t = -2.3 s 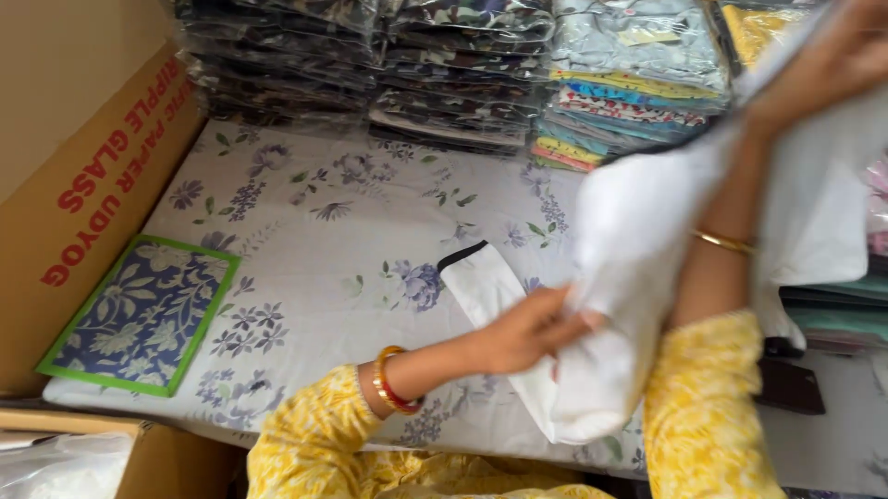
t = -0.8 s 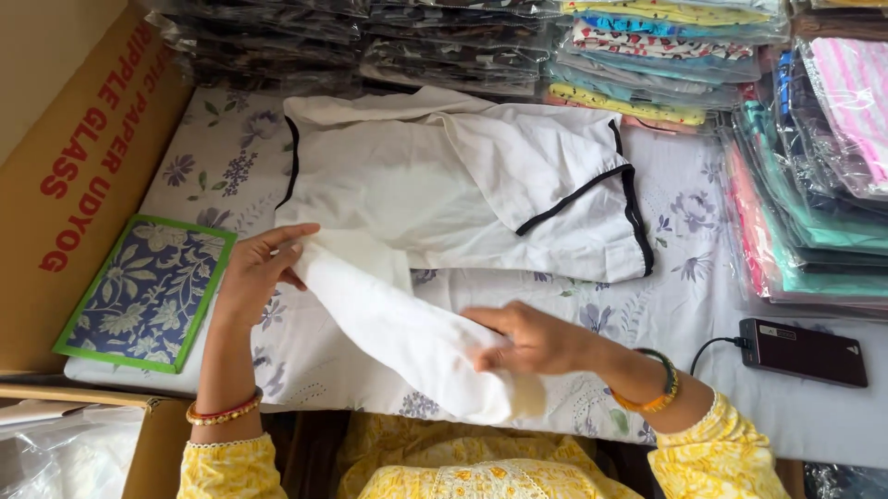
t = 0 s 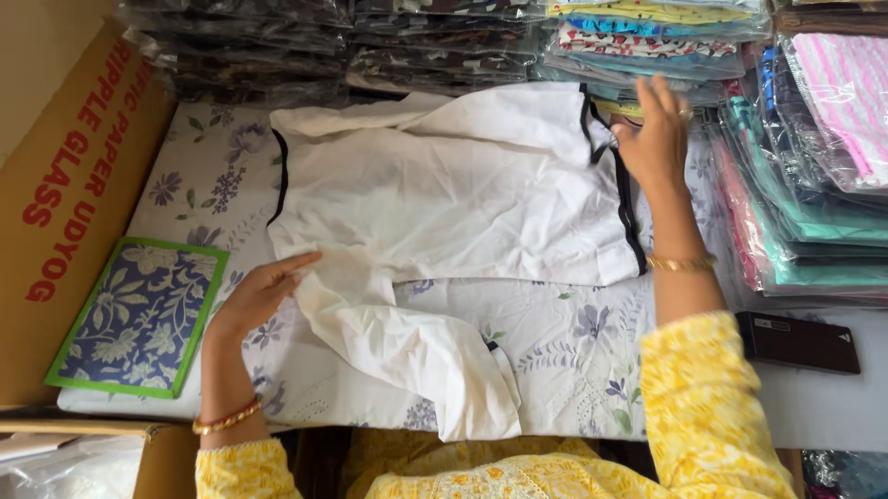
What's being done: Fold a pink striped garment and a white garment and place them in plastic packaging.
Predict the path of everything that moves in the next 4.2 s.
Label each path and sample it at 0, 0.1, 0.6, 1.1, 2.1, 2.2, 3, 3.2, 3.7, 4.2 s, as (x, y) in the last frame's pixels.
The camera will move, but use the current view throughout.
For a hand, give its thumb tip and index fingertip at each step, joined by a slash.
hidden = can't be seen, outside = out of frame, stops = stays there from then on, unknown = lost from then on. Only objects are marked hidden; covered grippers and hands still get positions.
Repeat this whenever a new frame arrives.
white long-sleeved top with black trim: (447, 211) (444, 209) (438, 205) (432, 188) (441, 216) (447, 215) (449, 204) (448, 199) (469, 213) (465, 225)
left hand: (301, 277)/(317, 255) (290, 290)/(312, 263) (257, 278)/(275, 260) (288, 208)/(293, 183) (309, 227)/(309, 206) (312, 227)/(310, 201) (312, 256)/(306, 197) (311, 271)/(314, 200) (283, 265)/(290, 216) (352, 207)/(361, 161)
right hand: (619, 133)/(633, 92) (603, 180)/(603, 150) (642, 265)/(636, 254) (612, 218)/(616, 191) (584, 279)/(580, 246) (511, 381)/(483, 327) (614, 252)/(611, 232) (640, 275)/(620, 253) (700, 258)/(693, 255) (628, 188)/(629, 162)

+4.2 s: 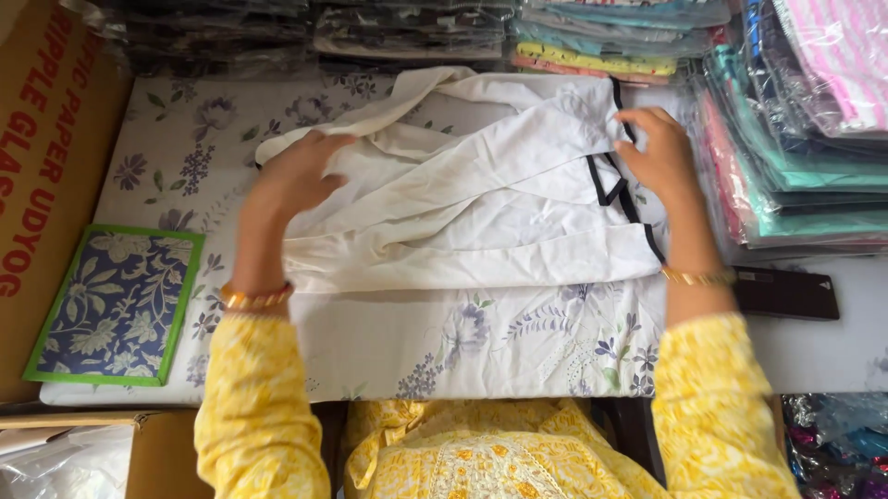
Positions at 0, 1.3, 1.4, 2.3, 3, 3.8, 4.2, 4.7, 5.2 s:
white long-sleeved top with black trim: (455, 194) (467, 187) (474, 176) (448, 163) (452, 163) (451, 168) (450, 175) (447, 178) (445, 169)
left hand: (339, 181)/(346, 133) (319, 90)/(323, 85) (313, 83)/(316, 72) (358, 205)/(352, 181) (309, 216)/(299, 179) (275, 222)/(265, 183) (276, 246)/(266, 199) (373, 281)/(383, 249) (349, 291)/(366, 253)
right hand: (618, 149)/(618, 122) (611, 98)/(620, 87) (650, 51)/(658, 47) (620, 209)/(620, 185) (627, 211)/(642, 156) (648, 208)/(665, 172) (640, 235)/(649, 195) (522, 314)/(513, 292) (610, 208)/(613, 185)

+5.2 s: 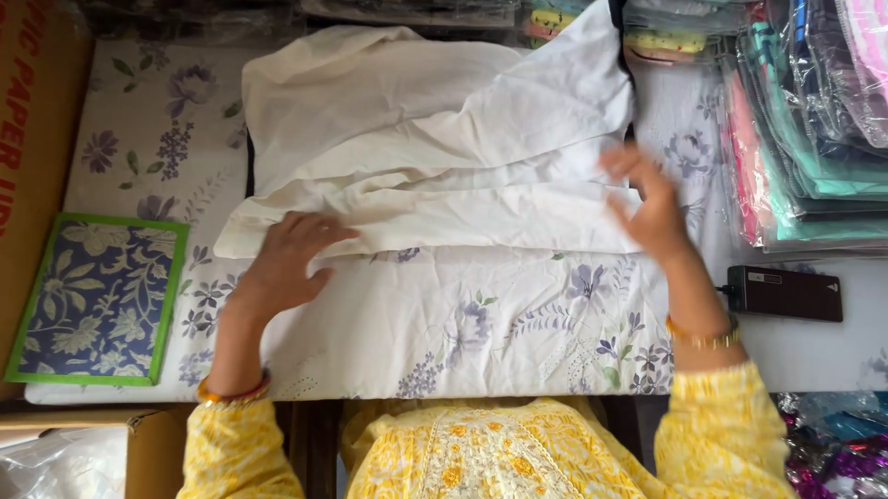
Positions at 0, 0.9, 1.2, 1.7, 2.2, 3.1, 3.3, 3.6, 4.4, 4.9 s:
white long-sleeved top with black trim: (437, 146) (438, 160) (436, 161) (442, 170) (439, 176) (431, 171) (431, 176) (434, 177) (438, 161) (443, 177)
left hand: (335, 276)/(353, 236) (289, 243)/(297, 203) (373, 123)/(375, 91) (396, 144)/(390, 106) (395, 144)/(390, 110) (395, 147)/(391, 114) (395, 145)/(390, 113) (394, 147)/(390, 113) (394, 139)/(390, 105) (360, 190)/(355, 146)
right hand: (611, 191)/(618, 166) (652, 189)/(645, 172) (602, 80)/(633, 51) (624, 33)/(634, 23) (610, 118)/(617, 93) outside outside (564, 130)/(560, 111) (614, 162)/(633, 115) (607, 216)/(613, 188)

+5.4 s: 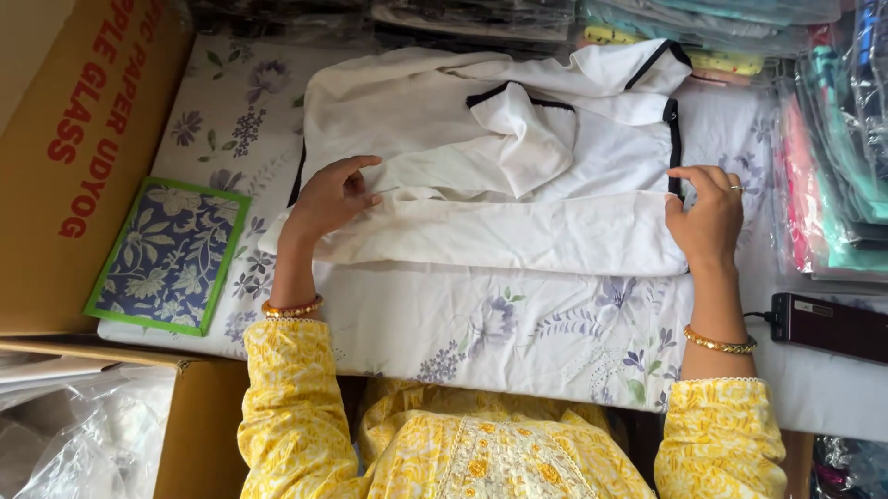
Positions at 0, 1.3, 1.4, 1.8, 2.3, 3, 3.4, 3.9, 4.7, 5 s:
white long-sleeved top with black trim: (486, 164) (494, 160) (491, 161) (488, 161) (489, 156) (484, 156) (486, 158) (488, 154) (480, 149) (476, 143)
left hand: (377, 203)/(379, 163) (317, 215)/(323, 196) (318, 213)/(319, 196) (297, 209)/(304, 196) (303, 200)/(318, 186) (550, 215)/(563, 170) (551, 216)/(560, 172) (549, 215)/(560, 171) (650, 124)/(682, 96) (646, 147)/(672, 130)
right hand: (667, 199)/(670, 179) (699, 206)/(689, 192) (705, 218)/(696, 204) (682, 259)/(674, 252) (721, 245)/(702, 233) (679, 185)/(697, 171) (684, 188)/(700, 153) (620, 185)/(624, 154) (644, 213)/(664, 187) (636, 211)/(652, 191)

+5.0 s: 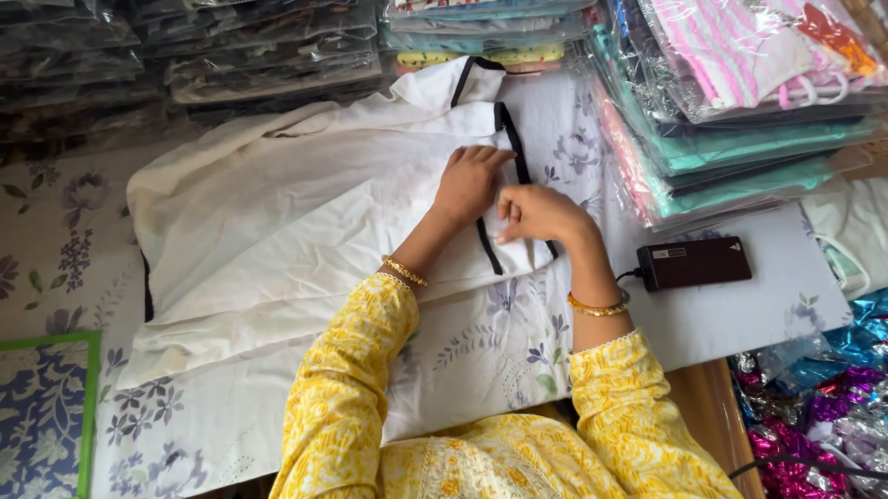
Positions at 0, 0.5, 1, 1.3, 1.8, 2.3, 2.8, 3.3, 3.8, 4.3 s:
white long-sleeved top with black trim: (333, 222) (337, 227) (350, 224) (362, 235) (364, 236) (340, 229) (326, 234) (337, 218) stops
left hand: (493, 175)/(509, 154) (392, 256)/(380, 210) (227, 326)/(184, 292) (203, 349)/(178, 317) (201, 340)/(187, 332) (159, 367)/(176, 366) (255, 333)/(244, 300) (259, 149)/(235, 118) (214, 145)/(209, 136) (186, 145)/(184, 136)
right hand: (504, 236)/(512, 213) (505, 257)/(507, 229) (515, 250)/(515, 228) (527, 255)/(531, 218) (545, 240)/(542, 212) (533, 242)/(532, 216) (483, 247)/(477, 209) (470, 136)/(465, 120) (489, 126)/(489, 116) (510, 106)/(506, 103)

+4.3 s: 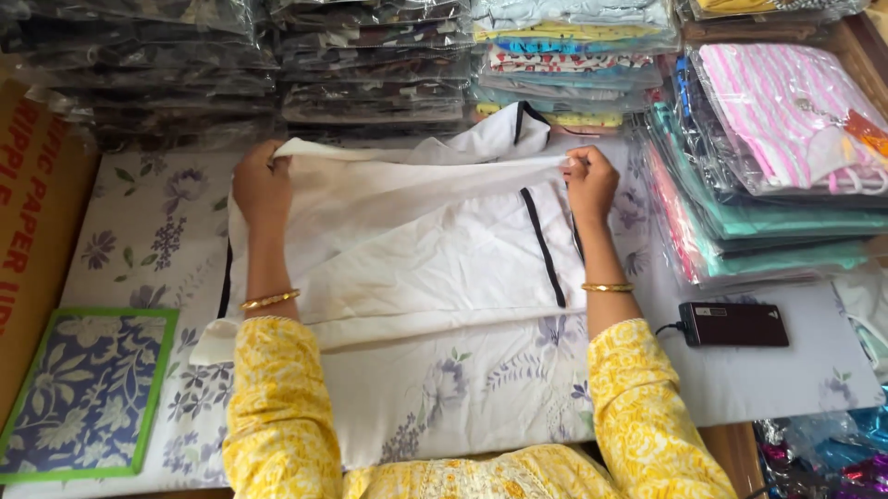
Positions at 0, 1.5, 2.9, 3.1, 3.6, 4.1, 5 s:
white long-sleeved top with black trim: (405, 243) (405, 276) (403, 277) (403, 276) (411, 263) stops
left hand: (282, 157)/(281, 149) (446, 328)/(462, 293) (391, 339)/(421, 311) (442, 290)/(459, 266) (427, 249)/(434, 227) (445, 246)/(450, 221) (394, 338)/(414, 299)
right hand: (574, 161)/(570, 158) (579, 252)/(576, 233) (597, 313)/(572, 302) (596, 281)/(563, 261) (557, 240)/(558, 201) (562, 212)/(565, 199) (577, 269)/(573, 229)

